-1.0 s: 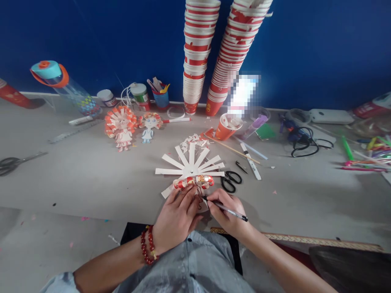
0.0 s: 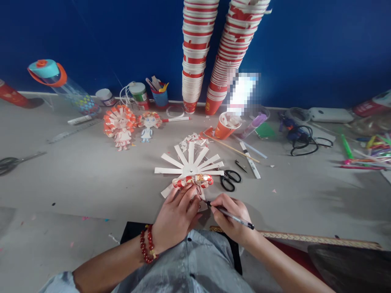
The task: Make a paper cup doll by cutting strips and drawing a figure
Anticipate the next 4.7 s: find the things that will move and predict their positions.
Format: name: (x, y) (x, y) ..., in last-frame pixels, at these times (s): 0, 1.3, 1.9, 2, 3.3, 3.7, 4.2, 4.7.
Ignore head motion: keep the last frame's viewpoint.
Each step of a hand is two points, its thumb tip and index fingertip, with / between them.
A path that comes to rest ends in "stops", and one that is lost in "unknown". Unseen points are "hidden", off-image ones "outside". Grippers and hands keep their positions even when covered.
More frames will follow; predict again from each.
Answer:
black pen with clear barrel: (230, 215) (229, 209) (234, 209) (236, 212) (221, 220) (223, 210) stops
left hand: (200, 212)/(201, 198) (194, 209)/(202, 197) (194, 210)/(202, 197) (194, 209)/(201, 197) (185, 215)/(196, 203) stops
right hand: (216, 206)/(214, 210) (215, 206)/(213, 209) (218, 203)/(217, 207) (219, 204)/(216, 204) (211, 208)/(203, 202) (209, 205)/(206, 208) (208, 206)/(204, 211) (208, 206)/(206, 213)

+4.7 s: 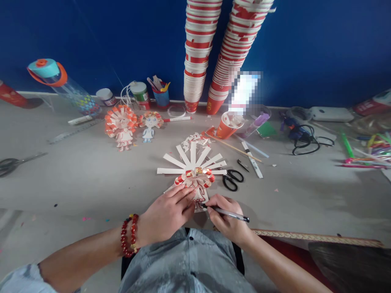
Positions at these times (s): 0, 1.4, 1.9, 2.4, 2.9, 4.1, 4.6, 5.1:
black pen with clear barrel: (225, 212) (227, 213) (230, 213) (231, 212) (233, 211) (229, 215) stops

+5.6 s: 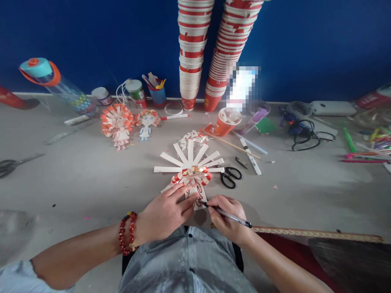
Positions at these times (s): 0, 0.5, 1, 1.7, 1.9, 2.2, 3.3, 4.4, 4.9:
black pen with clear barrel: (227, 214) (228, 217) (229, 222) (234, 222) (231, 217) (222, 212) (222, 222) (218, 216) (220, 214)
right hand: (213, 207)/(209, 211) (213, 208)/(210, 213) (213, 211)/(211, 217) (217, 213)/(213, 218) (216, 209)/(211, 212) (209, 206)/(205, 210) (206, 212)/(205, 217) (206, 210)/(203, 216) (208, 209)/(207, 215)

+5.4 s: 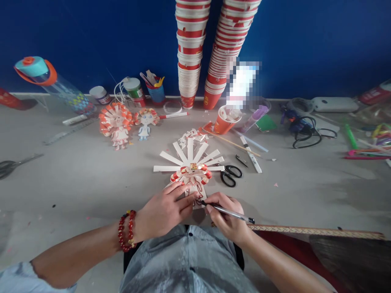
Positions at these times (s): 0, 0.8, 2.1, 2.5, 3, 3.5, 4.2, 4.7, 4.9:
black pen with clear barrel: (226, 211) (227, 217) (214, 211) (213, 213) (217, 214) (217, 216) stops
left hand: (187, 214)/(195, 205) (187, 213)/(194, 205) (185, 203)/(200, 188) (185, 203)/(201, 187) (187, 203)/(200, 190) (188, 204)/(200, 192) stops
right hand: (210, 205)/(207, 207) (209, 209)/(205, 209) (201, 206)/(198, 207) (201, 206)/(199, 209) (203, 207)/(202, 211) (204, 207)/(202, 213) (203, 210)/(202, 215) stops

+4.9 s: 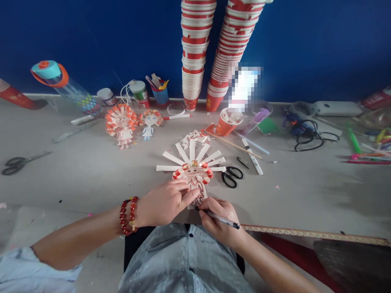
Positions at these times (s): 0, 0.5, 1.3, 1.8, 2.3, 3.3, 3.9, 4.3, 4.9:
black pen with clear barrel: (219, 217) (228, 215) (218, 220) (219, 219) (224, 216) (216, 215) (216, 216) (219, 213) (210, 201)
left hand: (188, 202)/(200, 193) (188, 203)/(198, 196) (189, 214)/(197, 203) (184, 216)/(199, 201) (193, 215)/(201, 201) (191, 215)/(200, 199) (192, 214)/(200, 201) (193, 215)/(201, 201) (193, 217)/(200, 201)
right hand: (205, 210)/(203, 215) (210, 208)/(208, 211) (206, 203)/(199, 200) (206, 204)/(198, 199) (208, 201)/(198, 195) (206, 202)/(195, 193) (205, 202)/(196, 194) (207, 198)/(195, 189) (199, 191)/(196, 190)

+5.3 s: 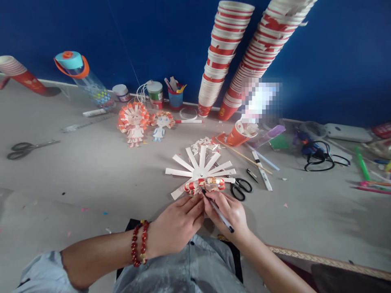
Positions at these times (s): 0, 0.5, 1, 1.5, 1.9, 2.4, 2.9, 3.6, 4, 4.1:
black pen with clear barrel: (218, 211) (216, 212) (220, 205) (217, 204) (216, 204) (215, 207) (216, 206) (247, 229) (233, 227) (227, 222)
left hand: (199, 227)/(208, 210) (199, 227)/(208, 210) (199, 226)/(205, 212) (199, 226)/(206, 211) (199, 226)/(206, 211) (199, 226)/(205, 212) (199, 227)/(206, 212) (202, 218)/(211, 210) (194, 197)/(208, 194) (194, 194)/(209, 193)
right hand: (208, 199)/(206, 199) (208, 198)/(205, 203) (207, 198)/(205, 197) (205, 197)/(203, 196) (205, 197)/(204, 200) (204, 199)/(203, 200) (204, 199)/(202, 201) (230, 214)/(229, 212) (218, 216)/(217, 219) (215, 213)/(214, 216)

